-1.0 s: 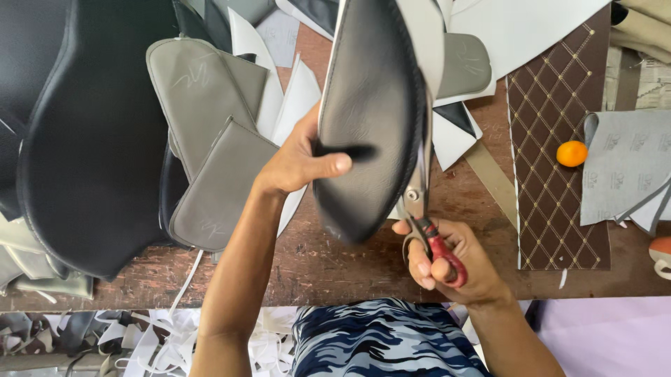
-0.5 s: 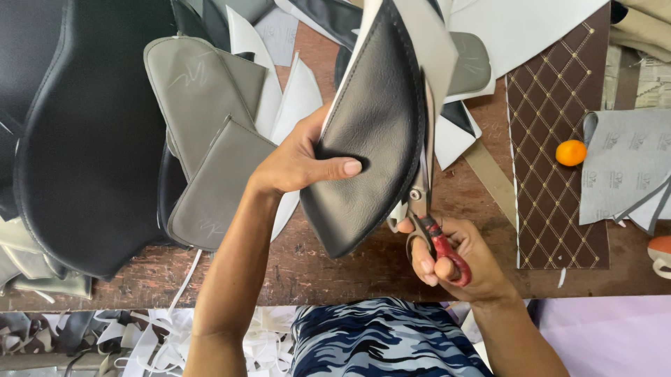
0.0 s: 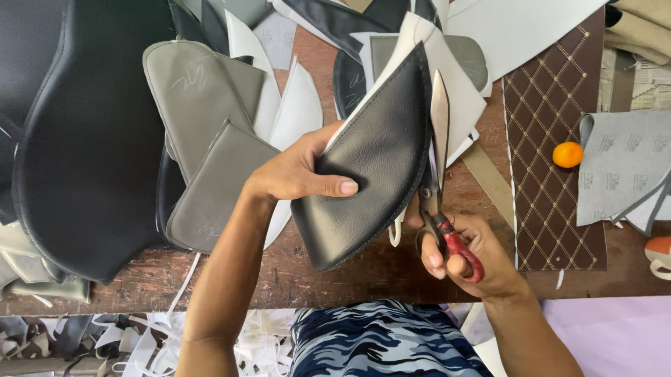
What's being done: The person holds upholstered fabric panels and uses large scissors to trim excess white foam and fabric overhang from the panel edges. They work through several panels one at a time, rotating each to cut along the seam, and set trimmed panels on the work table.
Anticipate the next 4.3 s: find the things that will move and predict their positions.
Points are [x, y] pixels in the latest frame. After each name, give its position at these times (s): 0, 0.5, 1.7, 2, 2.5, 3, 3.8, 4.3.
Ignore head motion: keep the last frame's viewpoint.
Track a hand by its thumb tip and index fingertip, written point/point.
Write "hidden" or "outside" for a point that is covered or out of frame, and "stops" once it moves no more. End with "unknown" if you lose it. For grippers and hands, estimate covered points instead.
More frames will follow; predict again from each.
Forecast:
black leather panel with white foam backing: [369, 162] [371, 172] [335, 201] [340, 169] [349, 161] [291, 101] [303, 103] [312, 116]
large red-handled scissors: [432, 197] [436, 202] [481, 157] [464, 131] [447, 191] [425, 251] [418, 237] [413, 235]
left hand: [355, 193]/[375, 128] [355, 200]/[379, 143] [330, 222]/[370, 168] [352, 113]/[340, 77] [351, 174]/[353, 157] [302, 102]/[288, 69] [314, 116]/[301, 81] [326, 142]/[312, 103]
right hand: [457, 270]/[413, 223] [469, 273]/[417, 230] [469, 216]/[454, 171] [426, 180]/[439, 155] [425, 239]/[421, 215] [457, 310]/[407, 263] [449, 299]/[409, 259] [450, 290]/[403, 256]

